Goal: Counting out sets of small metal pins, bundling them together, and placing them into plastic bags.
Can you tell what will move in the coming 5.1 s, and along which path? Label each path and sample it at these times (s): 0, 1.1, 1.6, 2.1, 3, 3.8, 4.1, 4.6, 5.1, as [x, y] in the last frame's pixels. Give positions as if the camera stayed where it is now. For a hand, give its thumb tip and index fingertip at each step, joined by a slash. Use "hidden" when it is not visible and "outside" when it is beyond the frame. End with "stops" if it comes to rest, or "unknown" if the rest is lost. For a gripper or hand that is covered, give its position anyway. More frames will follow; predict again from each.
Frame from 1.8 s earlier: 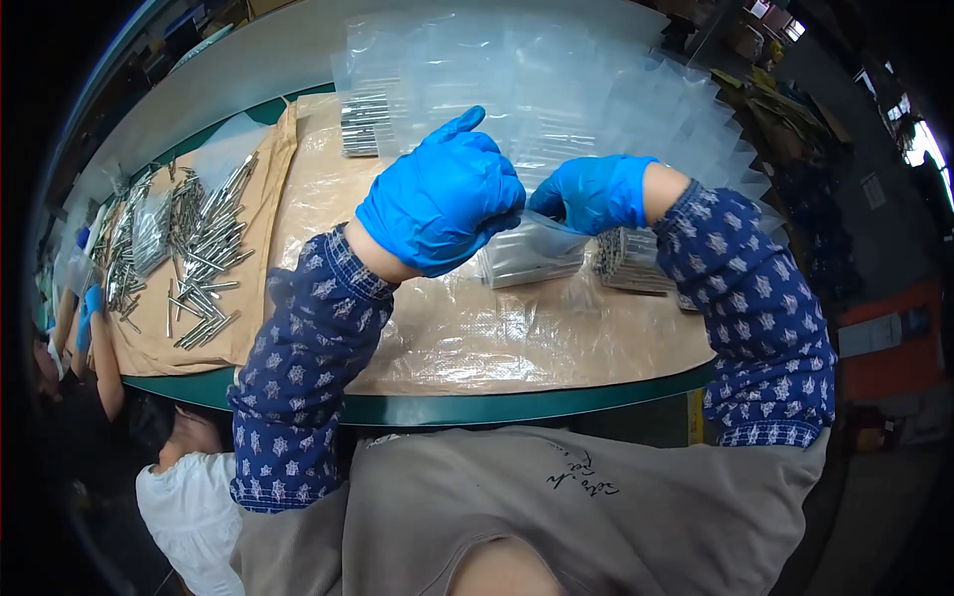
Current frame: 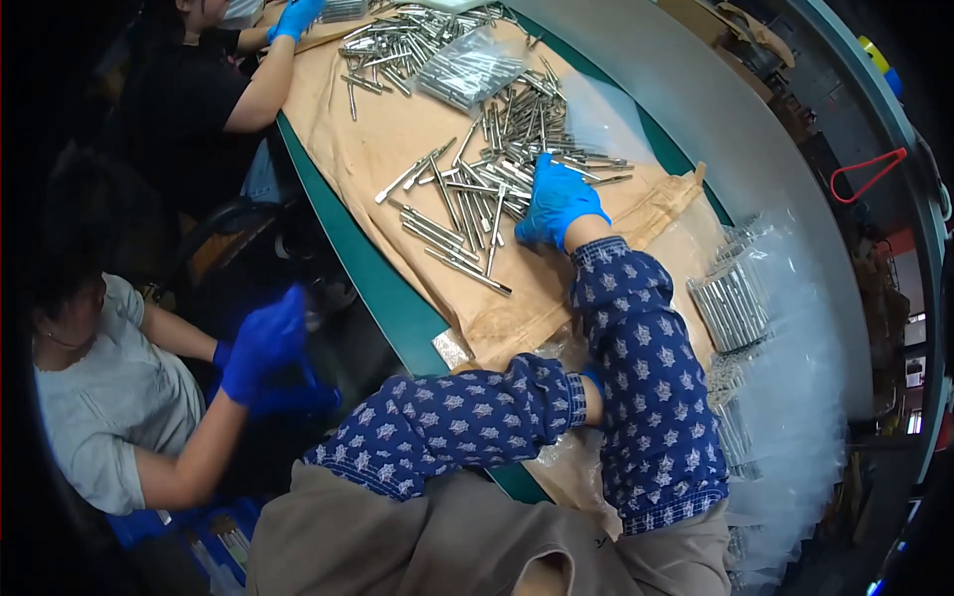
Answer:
bundle of metal pins: [549, 173] [624, 209] [705, 325] [698, 353] [662, 355] [657, 380] [639, 397] [638, 392] [643, 379]
left hand: [637, 387]/[656, 391] [633, 418]/[645, 404] [705, 388]/[719, 259] [718, 423]/[740, 283] [688, 398]/[715, 319] [675, 420]/[706, 354] [653, 435]/[679, 402] [650, 431]/[678, 390] [655, 419]/[675, 384]
right hand: [528, 221]/[542, 174] [609, 224]/[602, 215] [655, 334]/[682, 311] [658, 364]/[693, 333] [634, 344]/[649, 317] [607, 377]/[627, 348] [592, 400]/[615, 368] [598, 403]/[628, 365] [617, 408]/[656, 389]

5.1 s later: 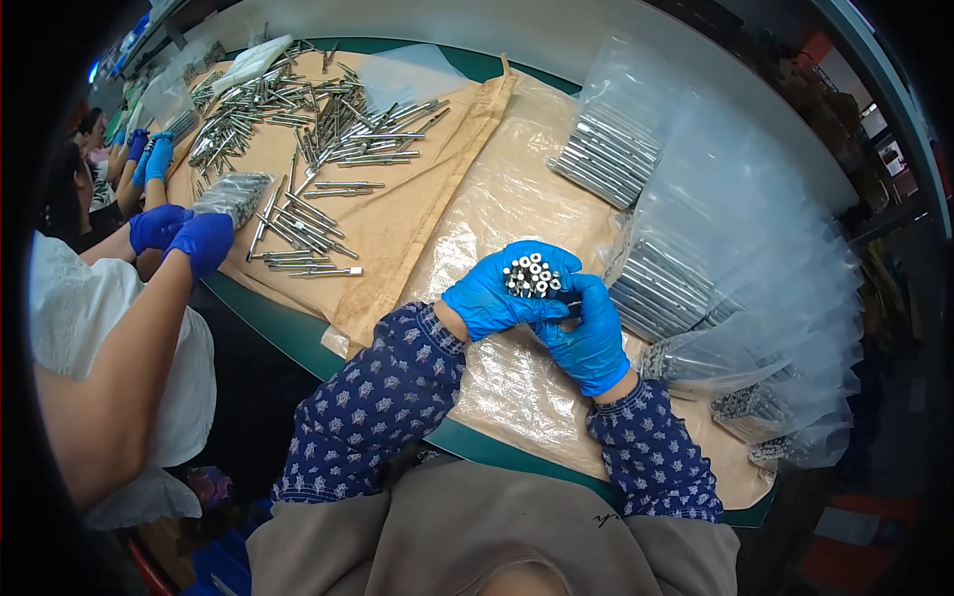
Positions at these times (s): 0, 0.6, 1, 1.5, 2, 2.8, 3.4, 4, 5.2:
bundle of metal pins: [534, 279] [536, 279] [538, 283] [522, 269] [543, 289] [514, 314] [546, 309] stops
left hand: [566, 313]/[574, 267] [562, 314]/[580, 250] [565, 319]/[577, 244] [551, 293]/[558, 269] [559, 321]/[569, 287] [611, 111]/[623, 107] [551, 345]/[593, 277] [524, 351]/[587, 288] [536, 355]/[586, 273]
right hand: [529, 321]/[557, 282] [535, 316]/[555, 277] [536, 314]/[547, 276] [577, 289]/[568, 276] [561, 300]/[564, 278] [523, 320]/[514, 282] [527, 338]/[530, 287] [548, 324]/[529, 304] [535, 327]/[527, 300]

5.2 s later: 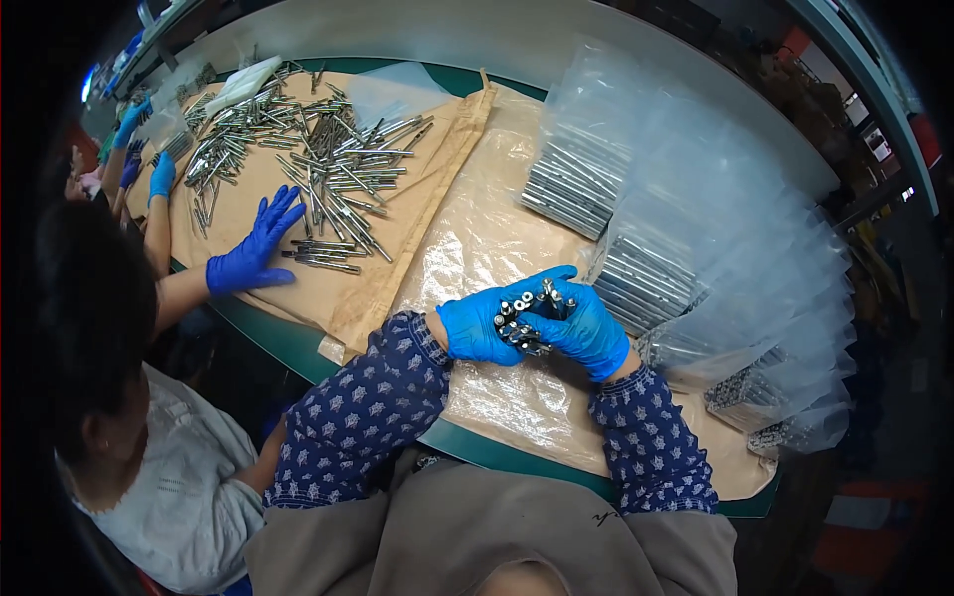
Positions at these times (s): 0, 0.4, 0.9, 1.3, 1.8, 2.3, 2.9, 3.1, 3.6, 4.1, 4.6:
bundle of metal pins: [531, 314] [531, 313] [524, 285] [475, 284] [513, 324] [505, 318] [499, 293] [531, 297] [520, 292] [505, 310] [520, 311]
left hand: [525, 354]/[568, 272] [536, 351]/[565, 301] [531, 300]/[536, 281] [504, 264]/[499, 267] [518, 291]/[529, 301] [503, 298]/[522, 284] [517, 318]/[520, 283] [538, 329]/[553, 296] [525, 303]/[535, 272] [514, 343]/[524, 308] [532, 332]/[545, 307]
right hand: [521, 326]/[513, 302] [517, 308]/[515, 294] [559, 262]/[564, 261] [573, 262]/[564, 262] [531, 311]/[531, 298] [500, 334]/[484, 332] [479, 340]/[501, 239] [491, 317]/[505, 260] [496, 301]/[520, 227] [476, 336]/[479, 289] [491, 324]/[487, 300]

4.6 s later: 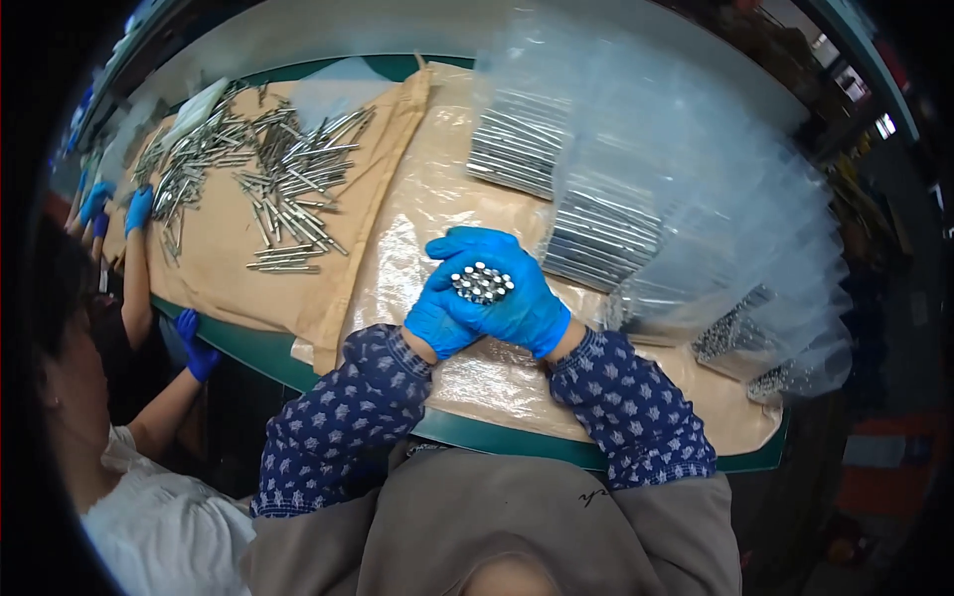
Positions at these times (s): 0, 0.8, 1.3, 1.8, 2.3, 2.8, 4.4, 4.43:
bundle of metal pins: [481, 283] [492, 282] [489, 282] [505, 276] [481, 363] [482, 373] [516, 314] [515, 315]
left hand: [500, 302]/[510, 275] [500, 329]/[518, 286] [489, 294]/[498, 261] [516, 309]/[527, 276] [499, 356]/[514, 344] [516, 385]/[514, 374] [541, 341]/[543, 281] [542, 343]/[542, 283]
right hand: [450, 300]/[440, 276] [447, 310]/[441, 278] [449, 305]/[444, 272] [459, 295]/[452, 272] [479, 327]/[423, 293] [499, 352]/[475, 321] [493, 350]/[479, 290] [492, 352]/[478, 289]

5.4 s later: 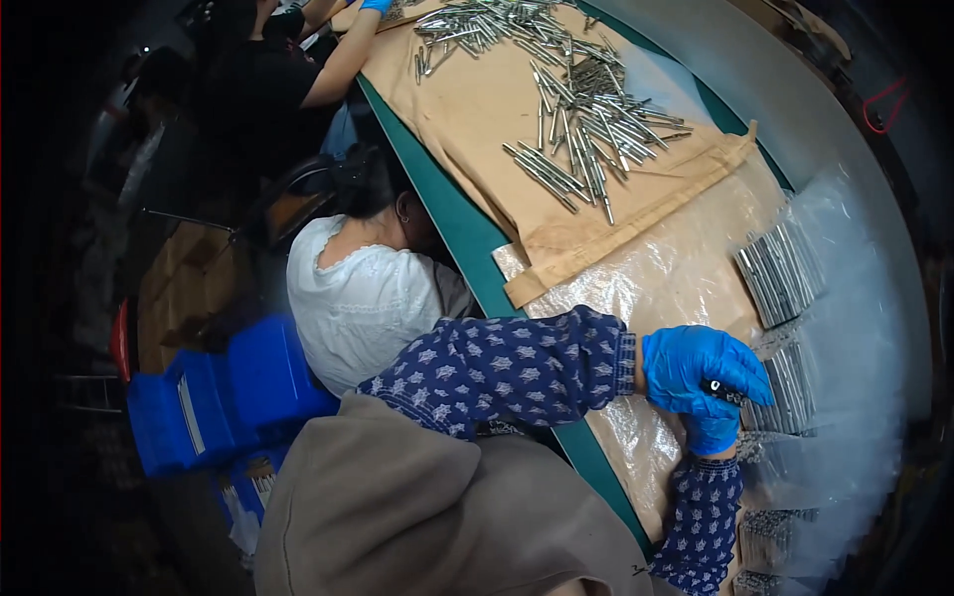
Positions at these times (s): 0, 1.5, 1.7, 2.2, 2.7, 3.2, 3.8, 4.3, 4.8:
bundle of metal pins: [721, 390] [690, 389] [703, 378] [690, 381] [692, 389] stops
left hand: [733, 418]/[762, 405] [698, 425]/[728, 397] [705, 408]/[729, 380] [700, 411]/[721, 385] [701, 424]/[723, 380] stops
right hand: [675, 396]/[693, 365] [641, 405]/[670, 356] [639, 403]/[663, 353] [630, 410]/[653, 354] [648, 422]/[662, 358] [648, 421]/[656, 360] [642, 421]/[653, 359] [660, 416]/[663, 360] [647, 423]/[662, 360]

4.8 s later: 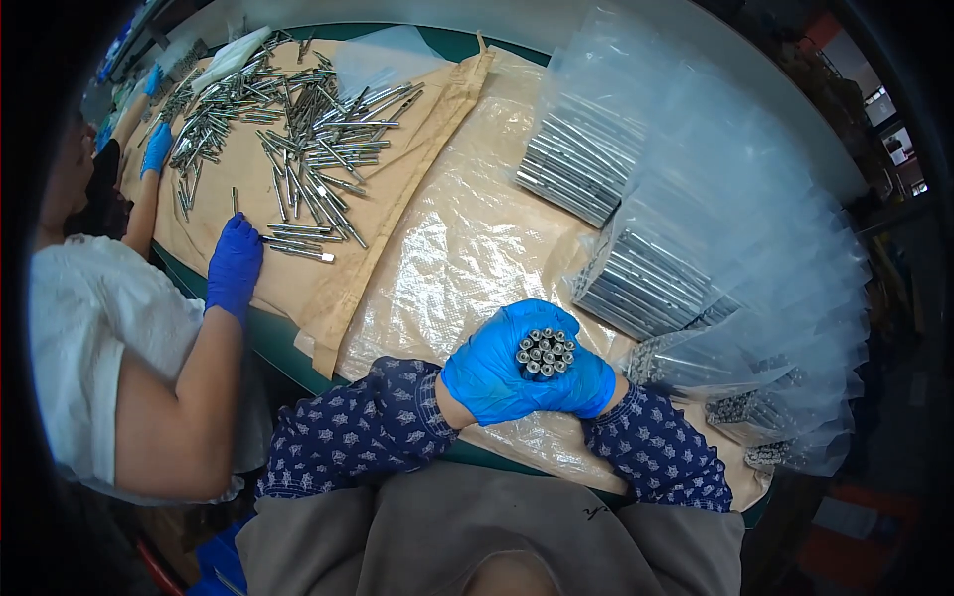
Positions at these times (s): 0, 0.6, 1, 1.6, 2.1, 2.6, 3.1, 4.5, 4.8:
bundle of metal pins: [544, 353] [544, 324] [536, 300] [474, 297] [464, 308] [436, 317] [423, 299] [429, 304] [430, 303]
single metal pin: hidden hidden hidden hidden hidden [511, 401] [448, 431] hidden hidden
left hand: [568, 380]/[571, 326] [555, 370]/[571, 296] [536, 297]/[550, 279] [457, 258]/[484, 228] [418, 265]/[488, 236] [341, 264]/[461, 239] unknown
right hand: [518, 408]/[499, 338] [502, 361]/[501, 308] [530, 320]/[522, 290] [544, 299]/[534, 267] [543, 328]/[531, 283] [566, 336]/[513, 295] [525, 350]/[505, 327] [482, 373]/[482, 367] [566, 293]/[550, 268]

